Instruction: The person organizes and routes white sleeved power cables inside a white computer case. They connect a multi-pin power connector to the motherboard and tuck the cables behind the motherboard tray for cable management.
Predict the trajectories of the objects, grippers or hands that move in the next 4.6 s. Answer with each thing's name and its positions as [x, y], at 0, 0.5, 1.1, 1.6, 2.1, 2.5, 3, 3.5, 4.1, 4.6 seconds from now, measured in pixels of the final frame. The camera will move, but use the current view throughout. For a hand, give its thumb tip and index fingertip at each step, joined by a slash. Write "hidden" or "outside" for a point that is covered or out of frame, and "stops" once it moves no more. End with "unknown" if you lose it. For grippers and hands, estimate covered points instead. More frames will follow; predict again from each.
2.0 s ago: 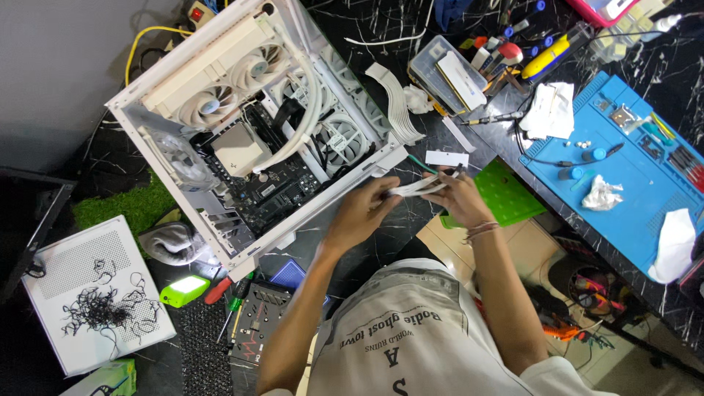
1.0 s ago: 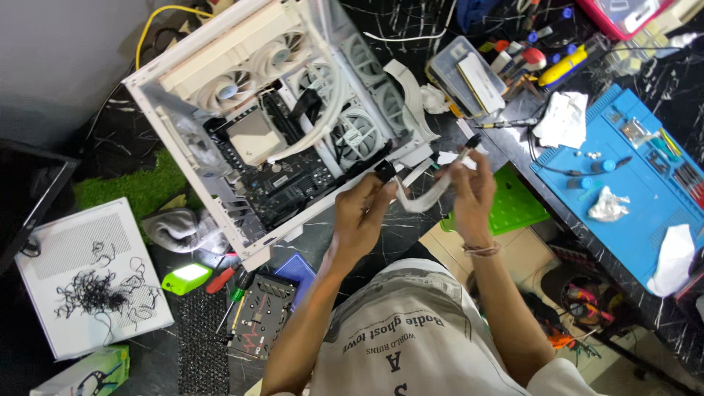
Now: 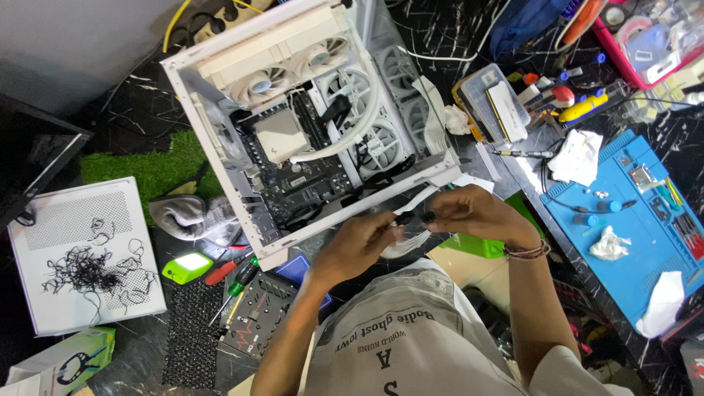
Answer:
narrow white sleeved extension cable: [403, 246] [408, 207] [419, 199] [441, 211] [399, 238] [340, 177] [327, 188] [326, 192] [327, 192] [306, 203]
black power supply cable: hidden hidden hidden hidden hidden hidden [367, 181] [367, 186] [377, 169] [378, 156]
left hand: [392, 228]/[395, 231] [386, 238]/[377, 243] [381, 228]/[375, 216] [373, 238]/[373, 216] [366, 253]/[367, 229] [366, 200]/[335, 154] [325, 197]/[318, 193] [332, 201]/[319, 200] [331, 201]/[315, 203] [336, 185]/[327, 188]
right hand: [423, 227]/[422, 224] [436, 194]/[437, 205] [466, 185]/[464, 181] [495, 187]/[495, 188] [446, 198]/[448, 191] [344, 147]/[341, 141] [386, 167]/[383, 173] [367, 170]/[365, 171] [381, 168]/[408, 164] [387, 154]/[382, 158]

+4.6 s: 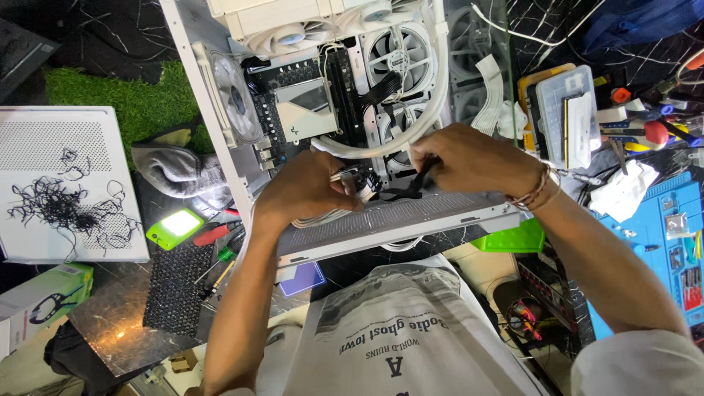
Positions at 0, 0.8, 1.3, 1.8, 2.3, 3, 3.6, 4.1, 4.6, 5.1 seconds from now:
narrow white sleeved extension cable: [324, 218] [335, 204] [352, 213] [379, 217] [382, 197] [384, 196] [366, 194] [349, 185] [361, 201] [363, 210]
black power supply cable: [420, 176] [411, 187] [419, 197] [428, 184] [435, 175] [428, 180] [441, 175] [442, 173] [441, 174] [432, 185]
left hand: [364, 206]/[351, 202] [335, 225]/[329, 230] [327, 146]/[363, 138] [352, 180]/[387, 175] [383, 168]/[382, 175] [393, 206]/[403, 201] [403, 208]/[403, 202] [359, 154]/[359, 181] [369, 168]/[362, 198] [386, 184]/[369, 208]
right hand: [432, 178]/[423, 179] [419, 180]/[402, 183] [401, 226]/[382, 174] [401, 197]/[398, 174] [410, 181]/[398, 177] [439, 171]/[409, 173] [428, 184]/[417, 169] [430, 182]/[419, 164] [428, 184]/[418, 164] [420, 196]/[407, 176]

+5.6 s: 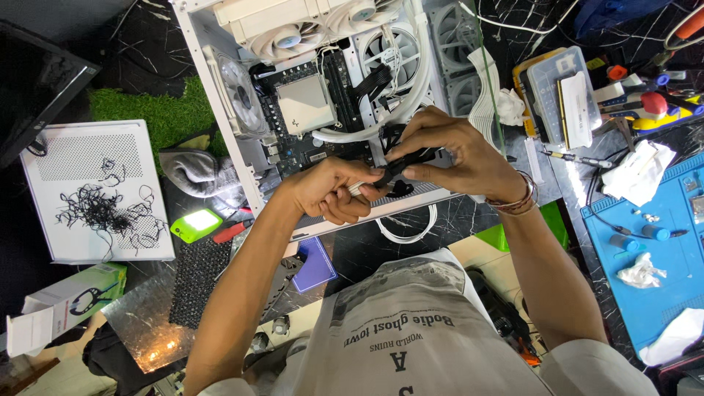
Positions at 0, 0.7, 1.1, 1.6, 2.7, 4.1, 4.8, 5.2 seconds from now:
narrow white sleeved extension cable: [354, 190] [352, 190] [352, 192] [351, 191] [358, 193] [332, 191] [335, 194] [335, 196]
black power supply cable: [411, 160] [414, 160] [415, 162] [414, 164] [415, 165] [426, 156] [423, 158] [419, 160]
left hand: [379, 170]/[360, 190] [381, 175]/[356, 190] [384, 184]/[358, 191] [386, 189]/[357, 193] [385, 189]/[354, 192] [388, 200]/[394, 182] [382, 195]/[389, 175] [379, 194]/[388, 180]

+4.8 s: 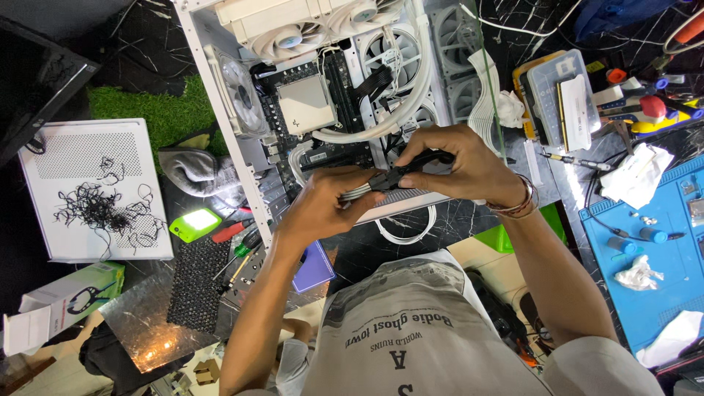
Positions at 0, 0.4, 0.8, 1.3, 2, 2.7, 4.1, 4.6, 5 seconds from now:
narrow white sleeved extension cable: [336, 195] [336, 196] [337, 186] [338, 187] [343, 183] [338, 171] [317, 177] [303, 194] [310, 191]
black power supply cable: [424, 160] [419, 162] [415, 154] [415, 161] [413, 153] [407, 132] [387, 152] [391, 156] [406, 159]
left hand: [382, 195]/[390, 176] [379, 195]/[388, 181] [381, 181]/[372, 173] [373, 184]/[374, 182] [378, 176]/[376, 176] [357, 159]/[360, 148] [366, 170]/[352, 161] [363, 175]/[360, 165] [380, 173]/[372, 175]
right hand: [397, 179]/[397, 166] [396, 180]/[395, 167] [396, 167]/[392, 152] [396, 171]/[394, 160] [397, 168]/[396, 148] [430, 160]/[416, 135] [413, 159]/[424, 158] [415, 164]/[438, 163] [430, 162]/[430, 148]

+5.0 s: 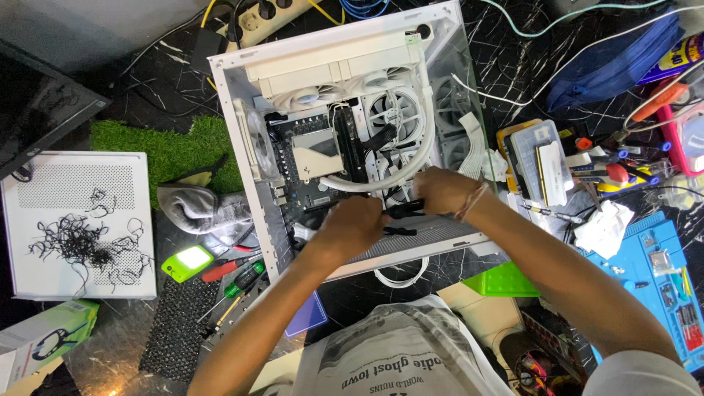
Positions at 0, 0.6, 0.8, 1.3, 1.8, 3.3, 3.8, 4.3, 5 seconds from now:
narrow white sleeved extension cable: [310, 233] [308, 243] [308, 242] [311, 236] [383, 203] [393, 216] [380, 221] stops
narrow white sleeved extension cable: [401, 284] [401, 284] [401, 284] [401, 284] [401, 284] [401, 284] [398, 292] [392, 276] [409, 324]
black power supply cable: [405, 208] [396, 202] [395, 202] [400, 195] [421, 188] [433, 178] stops
left hand: [382, 221]/[374, 222] [383, 221]/[370, 217] [384, 222]/[370, 219] [395, 209]/[385, 205] [380, 224]/[386, 207] [398, 242]/[397, 245] [406, 310]/[407, 308] [370, 290]/[367, 283] [407, 317]/[411, 309]
right hand: [424, 210]/[424, 196] [423, 206]/[428, 195] [413, 208]/[415, 199] [399, 210]/[419, 196] [426, 179]/[428, 179] [412, 225]/[408, 226] [409, 285]/[403, 290] [381, 278]/[383, 276] [390, 335]/[406, 325]

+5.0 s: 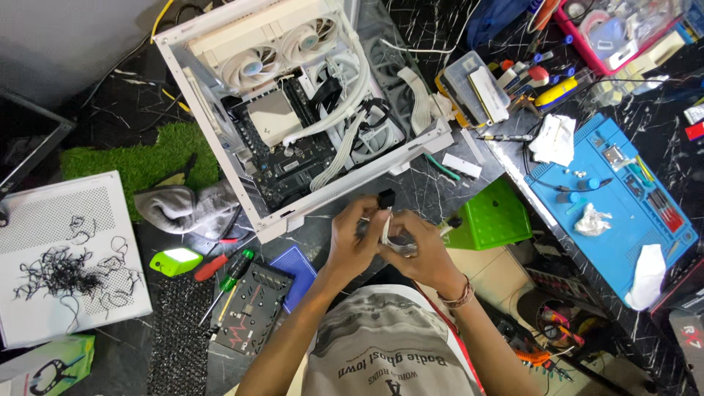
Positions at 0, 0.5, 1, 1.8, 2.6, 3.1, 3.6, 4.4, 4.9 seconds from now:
narrow white sleeved extension cable: [396, 243] [414, 225] [435, 191] [396, 193] [396, 193] hidden hidden hidden hidden
wide white sleeved 24-pin cable: [421, 102] [421, 102] [421, 102] [440, 119] [474, 197] [414, 203] [366, 188] [385, 180] [336, 113]
left hand: [383, 211]/[384, 204] [417, 208]/[418, 188] [439, 194]/[434, 185] [466, 164]/[475, 149] [485, 168]/[479, 155] [390, 175]/[393, 165] [338, 124]/[370, 146] [339, 79]/[369, 109] [294, 46]/[328, 43]
right hand: [377, 245]/[388, 230] [398, 229]/[402, 225] [450, 202]/[448, 186] [497, 126]/[458, 148] [483, 242]/[475, 227] [407, 239]/[415, 275] [365, 224]/[384, 256] [405, 198]/[416, 226] [340, 109]/[347, 157]

